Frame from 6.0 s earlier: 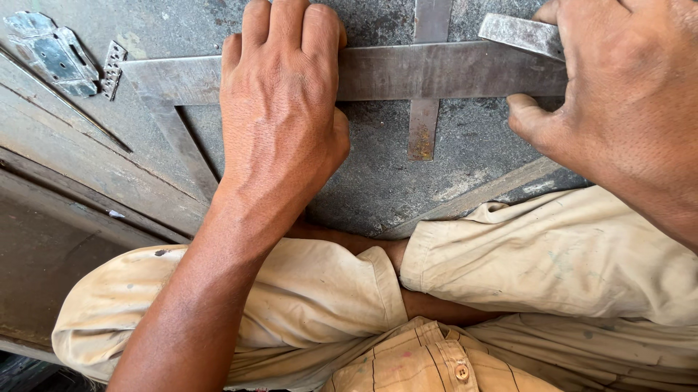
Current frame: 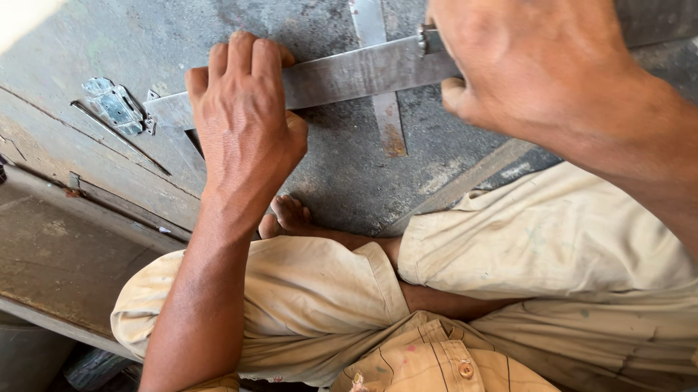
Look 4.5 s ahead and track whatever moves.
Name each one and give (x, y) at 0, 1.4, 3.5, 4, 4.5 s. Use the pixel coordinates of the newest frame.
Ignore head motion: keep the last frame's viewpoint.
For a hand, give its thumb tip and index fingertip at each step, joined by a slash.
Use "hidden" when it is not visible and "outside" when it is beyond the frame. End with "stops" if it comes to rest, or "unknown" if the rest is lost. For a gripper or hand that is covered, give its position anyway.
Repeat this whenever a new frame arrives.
L-shaped steel square: (376, 70) (377, 56) (383, 50) (363, 72) (373, 76)
left hand: (279, 112)/(279, 60) (267, 94)/(270, 50) (272, 105)/(267, 60) (257, 117)/(255, 72) (260, 117)/(259, 67)

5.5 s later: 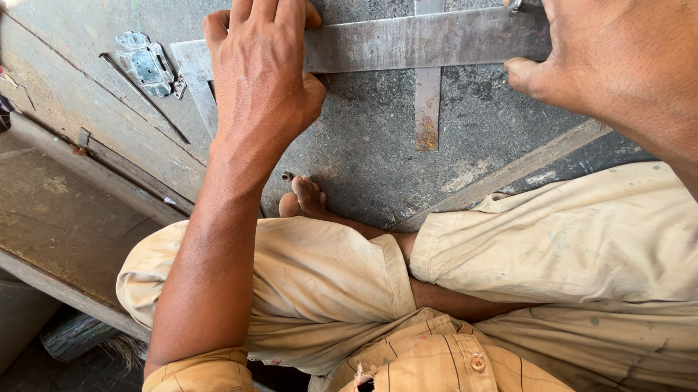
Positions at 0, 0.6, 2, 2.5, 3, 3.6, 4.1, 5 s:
L-shaped steel square: (425, 40) (426, 39) (441, 28) (448, 28) (438, 33) (434, 19) (429, 18) (430, 15)
small steel chisel: (519, 5) (520, 1) outside outside (526, 7) hidden hidden hidden
left hand: (287, 78)/(305, 30) (288, 78)/(304, 27) (420, 93)/(426, 42) (408, 103)/(426, 45) (304, 73)/(318, 16) (304, 55)/outside (303, 44)/outside (301, 46)/(323, 2)
right hand: (503, 74)/(535, 15) (505, 72)/(541, 20) outside outside (521, 65)/outside (529, 55)/(581, 8) (532, 54)/(592, 10) (534, 50)/(608, 10)

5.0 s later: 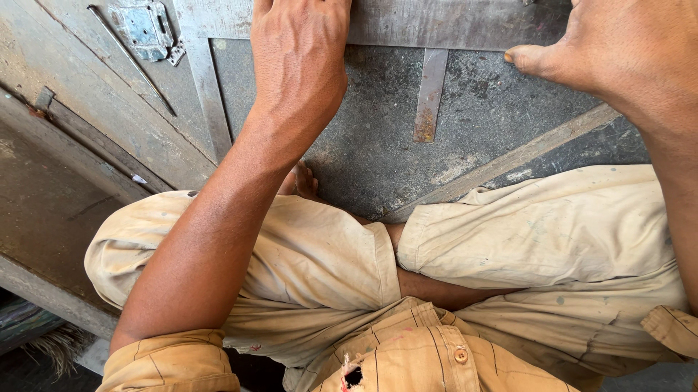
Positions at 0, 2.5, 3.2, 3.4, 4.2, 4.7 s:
L-shaped steel square: (433, 22) (450, 23) outside outside (687, 330) hidden
short flat metal strip: (434, 63) (438, 64) (420, 39) (404, 36) (590, 213) outside
small steel chisel: hidden (534, 4) outside outside outside outside
left hand: (310, 34)/outside (415, 83)/(407, 65) (434, 98)/(408, 103) (418, 97)/(393, 101) (516, 305)/(471, 273) (175, 145)/(183, 136)
right hand: (515, 66)/(575, 39) (502, 66)/outside (601, 34)/outside outside outside outside

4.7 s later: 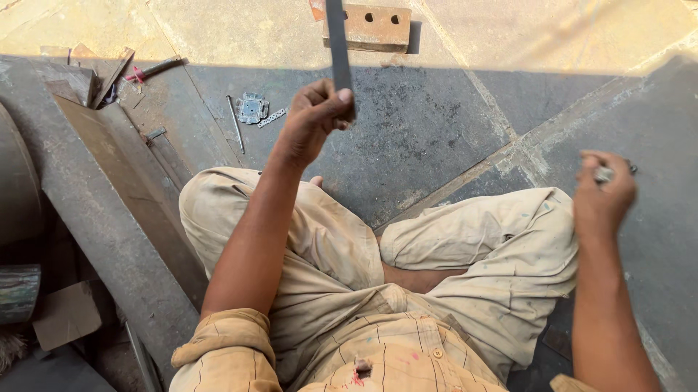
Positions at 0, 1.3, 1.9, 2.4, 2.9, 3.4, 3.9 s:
short flat metal strip: (339, 52) (346, 68) (383, 99) (389, 102) (392, 105) hidden hidden
small steel chisel: (603, 174) (373, 143) (446, 171) (446, 181) (383, 122) hidden hidden
metal block with three holes: (369, 25) (375, 96) (406, 114) (406, 114) (406, 114) (406, 114) hidden
wooden-handled hammer: (613, 204) (613, 204) (613, 204) (613, 204) (617, 218) (622, 235) (506, 204)
left hand: (346, 96)/(334, 107) (356, 87)/(347, 100) (378, 120)/(360, 125) (392, 126)/(379, 120) (391, 117)/(397, 128) unknown
right hand: (590, 168)/(587, 160) (373, 141)/(381, 131) (436, 163)/(432, 164) (447, 148)/(451, 143) (601, 153)/(616, 147) (611, 198)/(618, 204) (489, 217)/(491, 232)

